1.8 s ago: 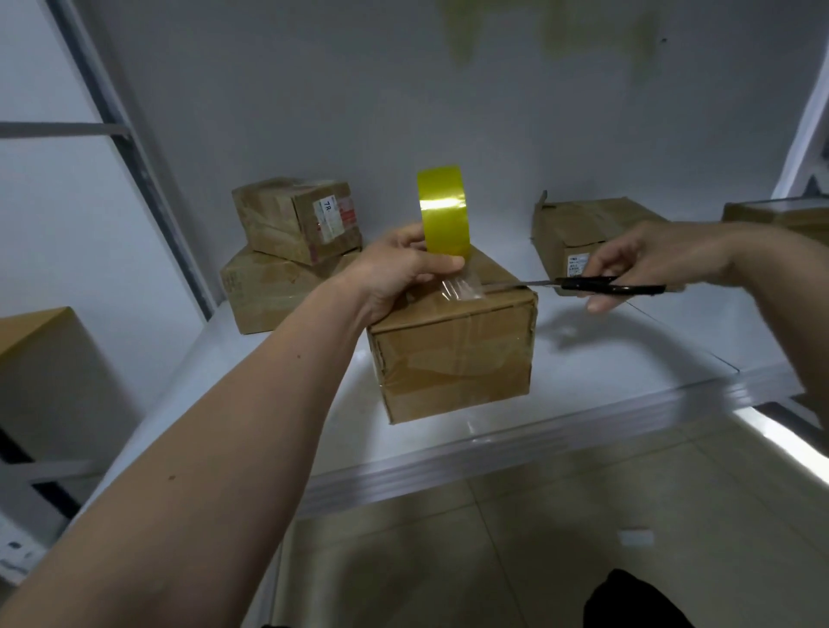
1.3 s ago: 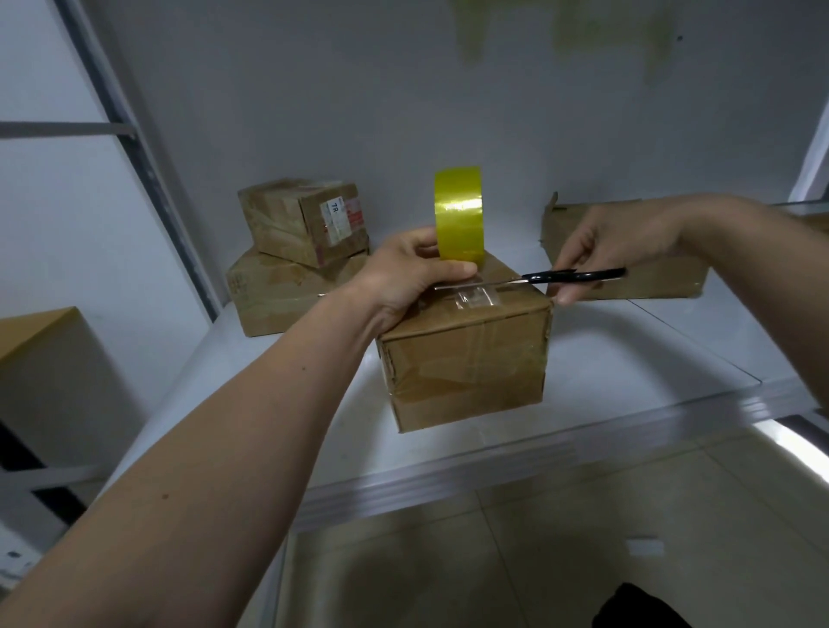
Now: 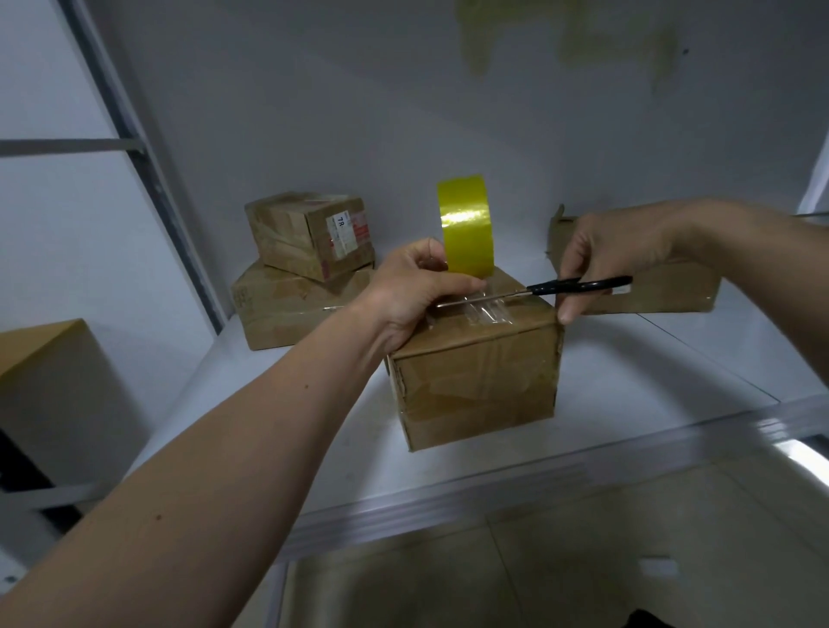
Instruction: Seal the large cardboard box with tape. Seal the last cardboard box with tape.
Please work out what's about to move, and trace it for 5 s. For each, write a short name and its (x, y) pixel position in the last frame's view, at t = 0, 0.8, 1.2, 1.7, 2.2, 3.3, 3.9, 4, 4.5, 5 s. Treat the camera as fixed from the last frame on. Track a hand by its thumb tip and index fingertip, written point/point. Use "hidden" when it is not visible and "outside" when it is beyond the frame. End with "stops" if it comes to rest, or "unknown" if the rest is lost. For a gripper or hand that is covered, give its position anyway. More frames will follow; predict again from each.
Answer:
yellow tape roll: (466, 225) (437, 214) (411, 208) (310, 264) (216, 375) (227, 384) (261, 405) stops
black-handled scissors: (541, 289) (530, 294) (586, 299) (576, 371) stops
large taped cardboard box: (474, 363) (474, 363) (474, 363) (474, 363) (474, 363) (474, 363) (474, 363) (474, 363) (474, 363) (482, 249)
left hand: (480, 294)/(466, 261) (469, 274)/(449, 240) (450, 260)/(428, 242) (353, 316)/(329, 299) (268, 426)/(261, 399) (263, 419)/(263, 404) (288, 450)/(244, 412) (289, 470)/(247, 416) (370, 384)/(321, 328) (419, 264)/(412, 261)
right hand: (559, 321)/(559, 317) (543, 325)/(546, 316) (564, 321)/(615, 333) (466, 268)/(463, 281) (276, 416)/(270, 415) (270, 435)/(263, 442) (295, 460)/(301, 461) (311, 450)/(307, 461) (495, 278)/(527, 260) (547, 246)/(560, 211)

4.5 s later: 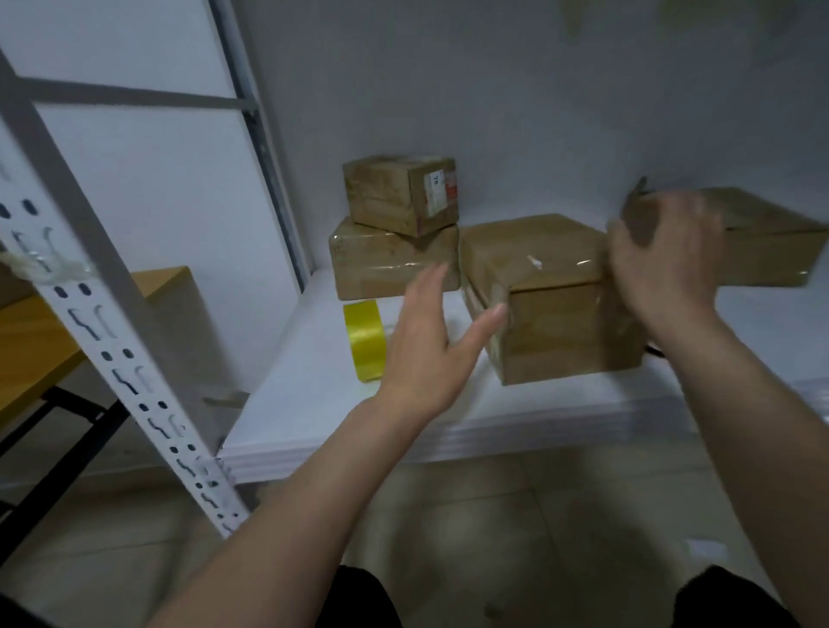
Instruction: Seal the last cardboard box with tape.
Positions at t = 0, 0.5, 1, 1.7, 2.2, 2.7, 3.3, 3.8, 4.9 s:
large taped cardboard box: (554, 298) (613, 188) (618, 175) (594, 198) (589, 211) stops
flat torn cardboard box with labels: (738, 236) (738, 236) (738, 236) (738, 236) (731, 227) (737, 174) (541, 303) (518, 331) (514, 331)
left hand: (501, 304)/(445, 260) (549, 202)/(530, 204) (559, 144)/(523, 152) (609, 256)/(578, 237) (694, 203)/(672, 228) (641, 179)/(621, 186) (507, 325)/(473, 290) (579, 368)/(549, 322) (569, 311)/(552, 295)
right hand: (611, 222)/(640, 208) (673, 189)/(684, 160) (591, 192)/(601, 172) (735, 214)/(757, 199) (821, 212)/(797, 242) outside (600, 304)/(589, 289) (606, 305)/(600, 281) (603, 306)/(591, 296)

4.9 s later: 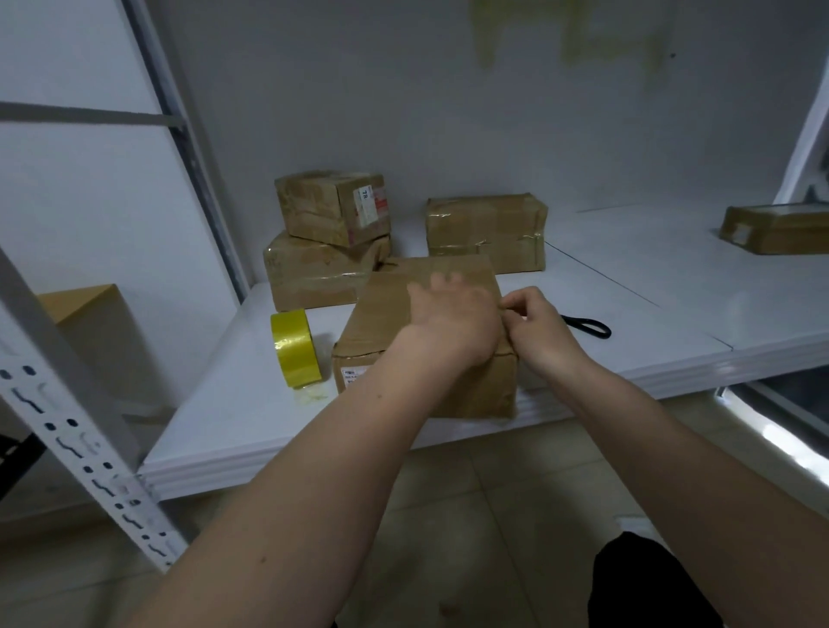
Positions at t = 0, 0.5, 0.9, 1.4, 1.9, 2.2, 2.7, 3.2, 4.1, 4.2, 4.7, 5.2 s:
yellow tape roll: (297, 348) (297, 348) (297, 348) (297, 348) (297, 348) (297, 348) (297, 348) (304, 344) (415, 264) (424, 259) (469, 230) (498, 228)
left hand: (476, 316)/(465, 302) (486, 295)/(460, 315) (479, 296)/(450, 310) (475, 321)/(469, 335) (490, 334)/(494, 305) (493, 351)/(477, 305) (316, 327)/(237, 313) (327, 376)/(320, 356) (403, 367)/(403, 313) (411, 348)/(416, 314) (452, 324)/(460, 301) (427, 276)/(438, 286)
right hand: (507, 310)/(499, 301) (513, 303)/(499, 293) (489, 306)/(495, 301) (485, 305)/(492, 299) (483, 301)/(495, 298) (481, 302)/(495, 295) (409, 249)/(407, 245) (344, 292)/(341, 284) (393, 226)/(379, 200) (414, 228)/(391, 185) (467, 198)/(457, 164) (525, 234)/(502, 212)

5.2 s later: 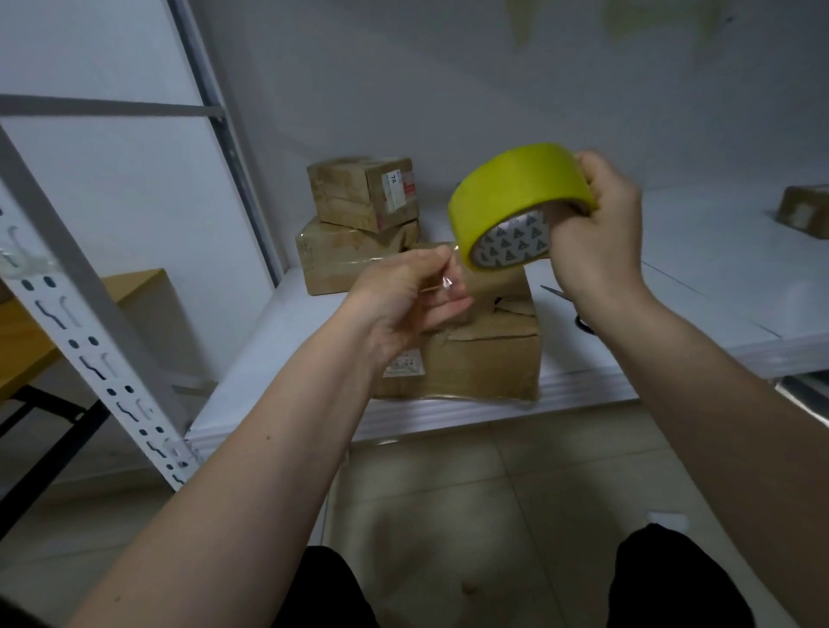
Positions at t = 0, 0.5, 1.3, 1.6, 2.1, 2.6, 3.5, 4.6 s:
yellow tape roll: (521, 207) (581, 248) (591, 282) (588, 284) (584, 287) (585, 291) (590, 296) (574, 256)
flat torn cardboard box with labels: (460, 325) (460, 325) (460, 325) (460, 325) (460, 325) (460, 325) (462, 310) (464, 281)
left hand: (448, 256)/(458, 266) (452, 259)/(446, 277) (483, 280)/(475, 301) (482, 286)/(476, 302) (519, 300)/(493, 266) (548, 340)/(528, 320) (531, 327)/(522, 305) (519, 306)/(458, 233)
right hand: (548, 213)/(524, 190) (602, 230)/(598, 220) (601, 249)/(597, 253) (597, 255)/(590, 257) (593, 261)/(587, 262) (600, 264)/(594, 268) (599, 266)/(596, 275) (588, 236)/(585, 232)

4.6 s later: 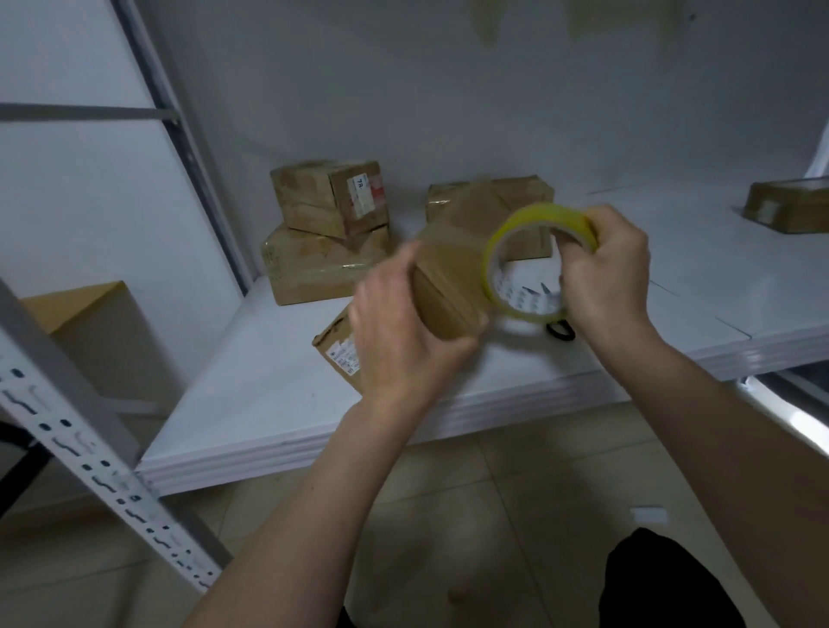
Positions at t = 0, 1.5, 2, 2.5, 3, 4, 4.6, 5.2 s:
yellow tape roll: (540, 263) (523, 248) (527, 268) (497, 244) (458, 251) (482, 264) (507, 259) (526, 258)
flat torn cardboard box with labels: (427, 291) (430, 296) (433, 296) (437, 282) (439, 309) (453, 326) stops
left hand: (484, 318)/(418, 241) (457, 246)/(405, 236) (453, 240)/(440, 197) (377, 238)/(358, 217) (377, 314)/(361, 314) (439, 325)/(396, 282) (455, 327)/(400, 288) (493, 326)/(424, 287)
right hand: (554, 241)/(550, 238) (505, 275)/(504, 269) (510, 297)/(509, 290) (504, 262)/(499, 273) (479, 250)/(479, 264) (500, 260)/(505, 272) (520, 255)/(521, 258) (519, 268)/(526, 277)

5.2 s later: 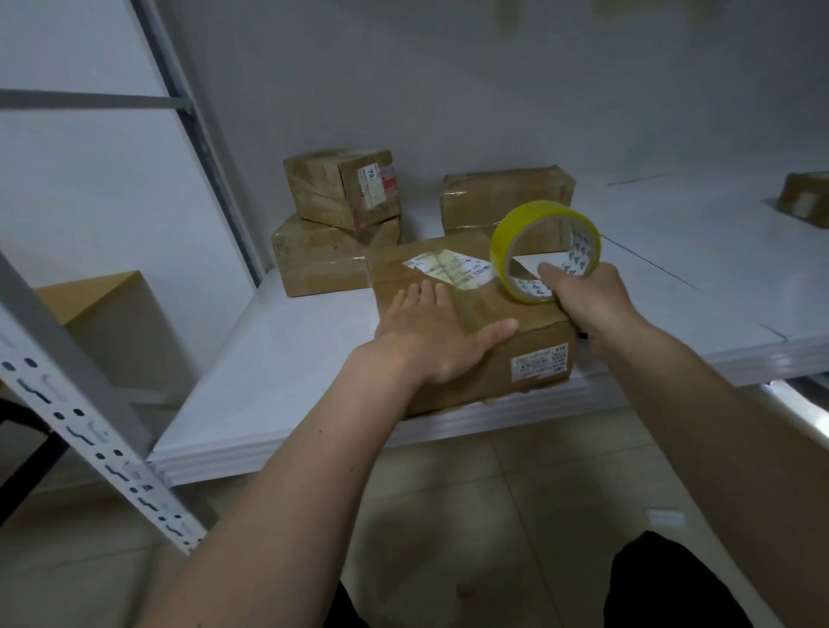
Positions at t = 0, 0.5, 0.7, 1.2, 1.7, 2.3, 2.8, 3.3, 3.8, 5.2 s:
yellow tape roll: (545, 253) (565, 251) (573, 252) (569, 250) (599, 289) (562, 231) (444, 150) (500, 162) (496, 162) (549, 218)
flat torn cardboard box with labels: (471, 321) (472, 321) (473, 319) (474, 316) (474, 322) (445, 308) (468, 302) (447, 299) stops
left hand: (510, 323)/(438, 282) (536, 333)/(462, 271) (547, 334)/(463, 264) (564, 342)/(511, 271) (543, 346)/(489, 274) (498, 312)/(421, 262) (496, 242)/(440, 187) (453, 263)/(405, 212) (480, 254)/(429, 220) (465, 254)/(417, 182)
right hand: (538, 264)/(545, 273) (561, 255)/(561, 268) (571, 255)/(567, 270) (575, 253)/(567, 272) (585, 313)/(573, 313) (537, 270)/(530, 272) (471, 163)/(496, 192) (525, 171)/(511, 162) (503, 194)/(495, 200) (529, 249)/(508, 257)

